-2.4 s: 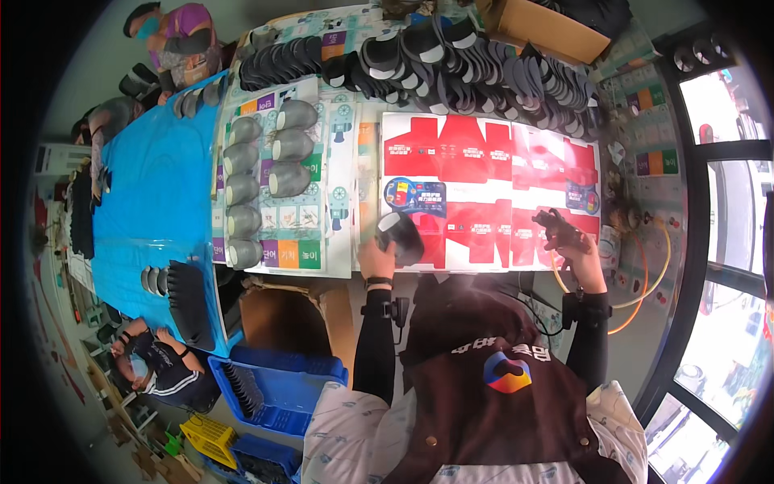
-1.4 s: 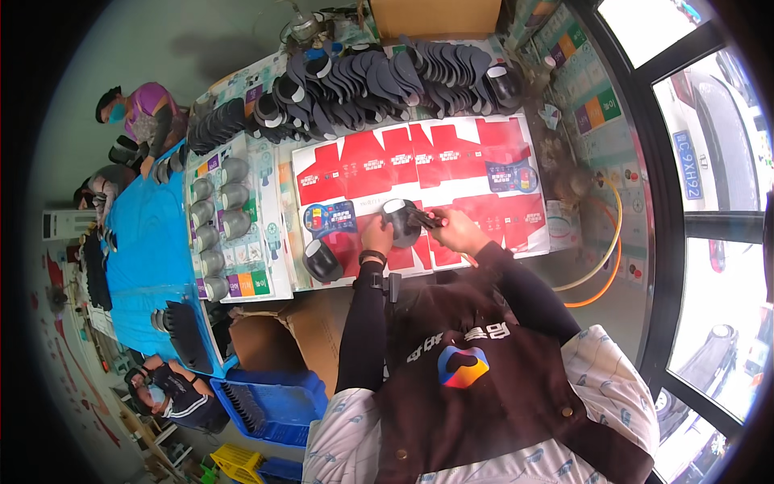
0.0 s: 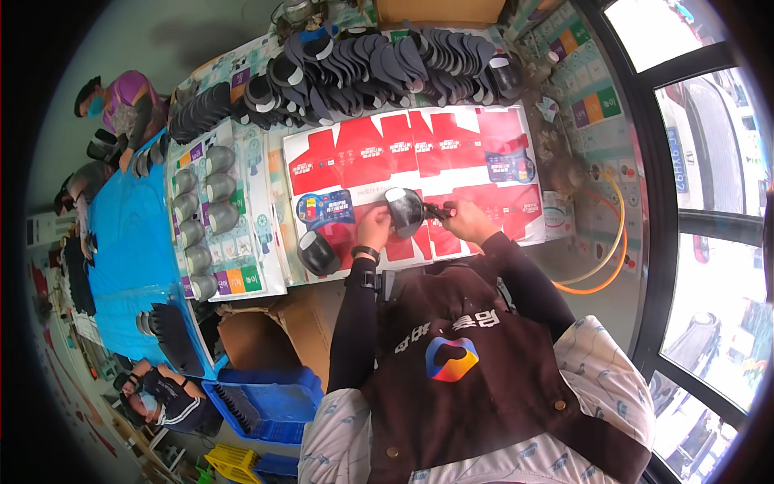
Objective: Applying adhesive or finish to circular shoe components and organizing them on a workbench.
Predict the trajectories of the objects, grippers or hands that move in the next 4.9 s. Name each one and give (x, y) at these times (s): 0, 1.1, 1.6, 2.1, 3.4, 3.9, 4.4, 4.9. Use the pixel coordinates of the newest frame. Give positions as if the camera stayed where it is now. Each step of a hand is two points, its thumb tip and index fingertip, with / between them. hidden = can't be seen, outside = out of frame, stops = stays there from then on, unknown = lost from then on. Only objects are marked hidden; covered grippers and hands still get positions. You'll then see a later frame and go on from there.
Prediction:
black spray gun with hose: (438, 212) (432, 220) (440, 210) (426, 208) (419, 203) (418, 209) (421, 218) (440, 211)
left hand: (388, 214)/(386, 208) (385, 218)/(383, 209) (397, 212)/(391, 208) (381, 215)/(372, 210) (348, 224)/(347, 220) (356, 219)/(357, 217) (379, 216)/(378, 220) (396, 210)/(391, 214)
right hand: (444, 215)/(443, 212) (437, 224)/(434, 220) (449, 213)/(447, 210) (431, 218)/(427, 215) (422, 213)/(419, 206) (422, 221)/(419, 216) (430, 221)/(428, 216) (449, 210)/(448, 213)

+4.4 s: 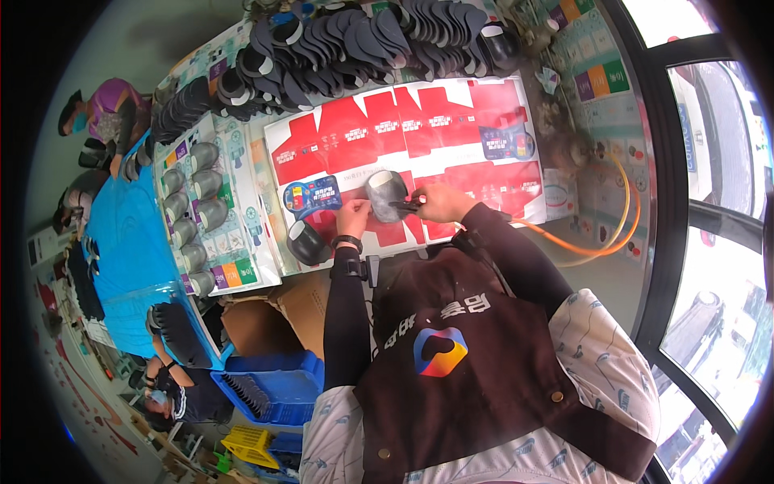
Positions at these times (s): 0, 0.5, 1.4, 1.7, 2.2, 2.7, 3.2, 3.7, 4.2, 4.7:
black spray gun with hose: (409, 204) (430, 195) (447, 172) (418, 185) (424, 199) (460, 200) (470, 185) (451, 179) (457, 169) (462, 181)
rounded black shoe piece with white tip: (387, 196) (395, 192) (244, 232) (219, 246) stops
rounded black shoe piece with white tip: (306, 242) (306, 242) (306, 242) (306, 242) (306, 242) (329, 231) (421, 185) stops
left hand: (368, 200)/(368, 203) (385, 194)/(380, 198) (243, 248)/(242, 248) (226, 264)/(225, 264) (241, 259)/(246, 258) (329, 233)/(316, 229) (414, 185)/(403, 177) (402, 187)/(398, 186) stops
right hand: (418, 208)/(417, 201) (440, 194)/(439, 197) (461, 190)/(448, 180) (431, 202)/(419, 192) (436, 216)/(424, 204) (462, 217)/(459, 205) (479, 201)/(472, 190) (454, 181)/(454, 180) (464, 175)/(462, 174) (473, 185)/(470, 181)

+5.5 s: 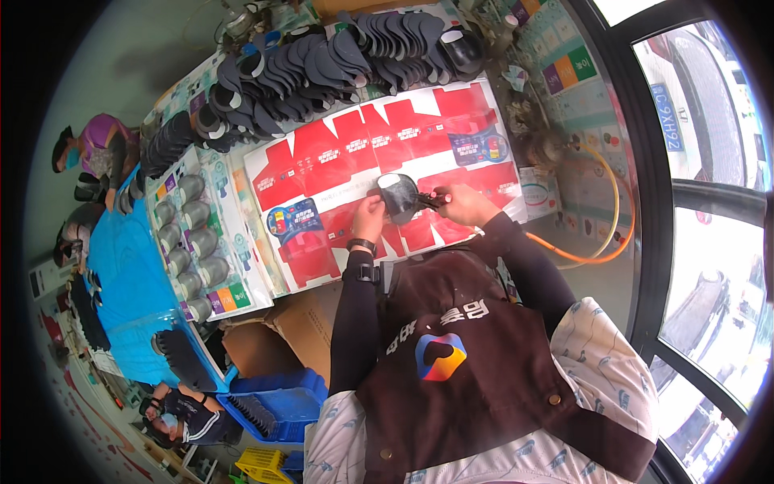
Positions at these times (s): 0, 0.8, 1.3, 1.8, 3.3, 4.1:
black spray gun with hose: (432, 201) (433, 196) (431, 213) (437, 191) (412, 188) (413, 185)
left hand: (381, 203)/(379, 197) (381, 203)/(378, 198) (382, 202)/(379, 197) (384, 202)/(381, 196) (343, 219)/(340, 214) (341, 213)/(342, 212)
right hand: (440, 203)/(437, 200) (438, 200)/(434, 194) (438, 221)/(436, 213) (447, 196)/(445, 192) (416, 200)/(413, 193) (417, 197)/(414, 192)

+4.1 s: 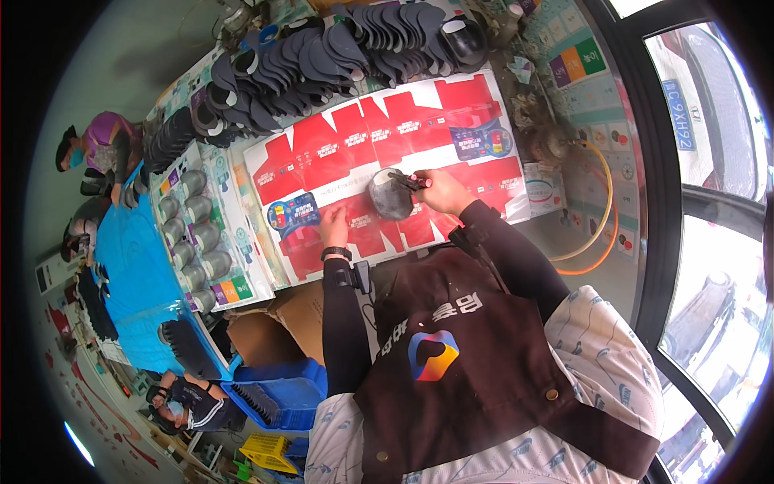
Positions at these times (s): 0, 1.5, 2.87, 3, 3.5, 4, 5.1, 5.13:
black spray gun with hose: (411, 181) (446, 178) (501, 186) (501, 186) (501, 186) (501, 186) hidden hidden
rounded black shoe piece with white tip: (215, 264) (215, 264) (215, 264) (215, 264) (220, 256) (217, 260) (150, 260) (150, 258)
rounded black shoe piece with white tip: (391, 194) (392, 194) (234, 277) (234, 277) (240, 276) (239, 282) (163, 254) (162, 251)
printed sheet with rows of shoe pieces: (198, 235) (198, 235) (198, 235) (198, 235) (205, 234) (211, 234) (173, 246) (173, 243)
left hand: (342, 206)/(343, 205) (386, 199)/(383, 201) (241, 302)/(235, 300) (223, 312)/(216, 311) (202, 294)/(204, 295) (214, 299)/(212, 292) (200, 297)/(199, 291) (199, 294)/(198, 289)
right hand: (416, 193)/(413, 188) (451, 187)/(440, 172) (259, 268)/(258, 261) (259, 254)/(257, 251) (269, 250)/(272, 245) (263, 250)/(265, 239) (177, 199)/(173, 198) (176, 195)/(172, 193)

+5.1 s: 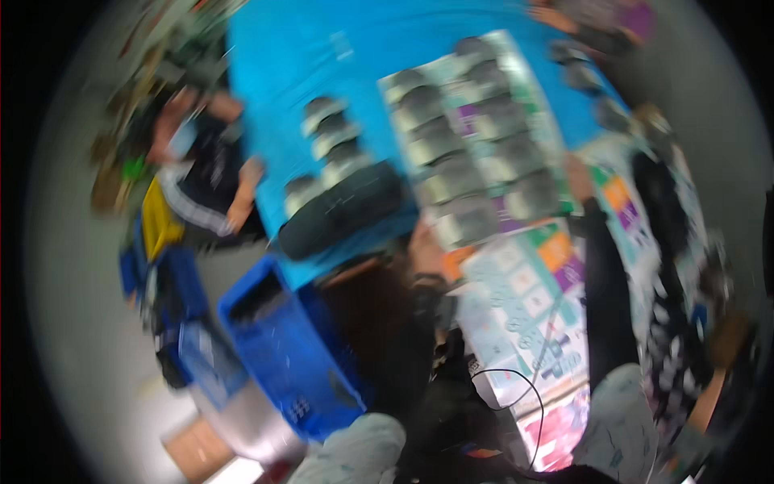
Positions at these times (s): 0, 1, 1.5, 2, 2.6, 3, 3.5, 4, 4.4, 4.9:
rounded black shoe piece with white tip: (516, 157) (432, 331) hidden hidden hidden hidden hidden hidden hidden hidden
rounded black shoe piece with white tip: (532, 195) (462, 349) hidden hidden hidden hidden hidden hidden hidden hidden
printed sheet with rows of shoe pieces: (474, 143) (404, 93) stops
stack of dark fabric pieces: hidden hidden hidden hidden hidden (232, 396) (234, 392) (237, 388) (223, 403) (183, 418)
left hand: (424, 230)/(425, 220) (329, 451)/(329, 450) (297, 468)/(307, 468) (257, 472)/(261, 468) (213, 428)/(218, 427) (226, 399)/(239, 396) (227, 389)/(235, 385) (230, 387)/(239, 385) (219, 405)/(226, 401) (182, 425)/(188, 417)
right hand: (559, 167)/(557, 155) (488, 429)/(485, 424) outside (218, 469)/(220, 471) (178, 420)/(179, 421) (201, 421)/(201, 423) (206, 419)/(207, 420) (212, 422)/(213, 422) (209, 424)/(209, 425) (211, 441)/(213, 439)

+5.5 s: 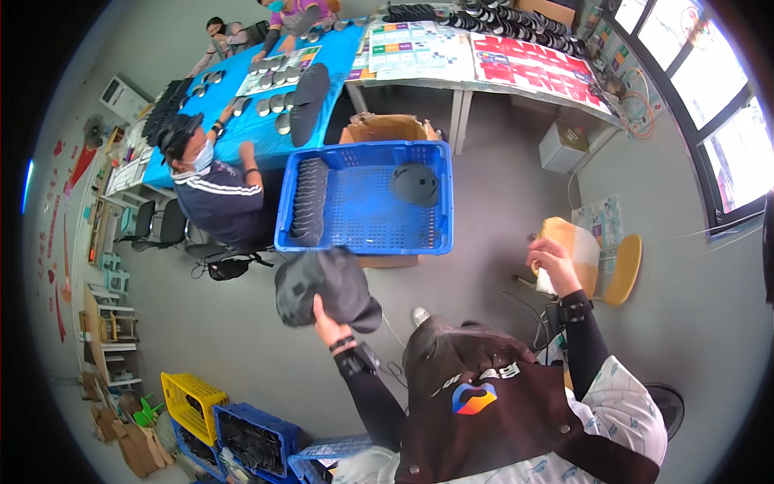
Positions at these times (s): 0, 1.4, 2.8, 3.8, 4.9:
stack of dark fabric pieces: (327, 290) (414, 189) (415, 194) (422, 179) (497, 67)
left hand: (316, 299)/(325, 291) (425, 196)/(417, 204) (419, 189)/(407, 208) (412, 179)/(402, 191) (492, 66)/(482, 64)
right hand: (535, 255)/(533, 252) (534, 78)/(531, 77) (498, 58)/(495, 59) (507, 66)/(504, 67) (509, 67)/(507, 64)

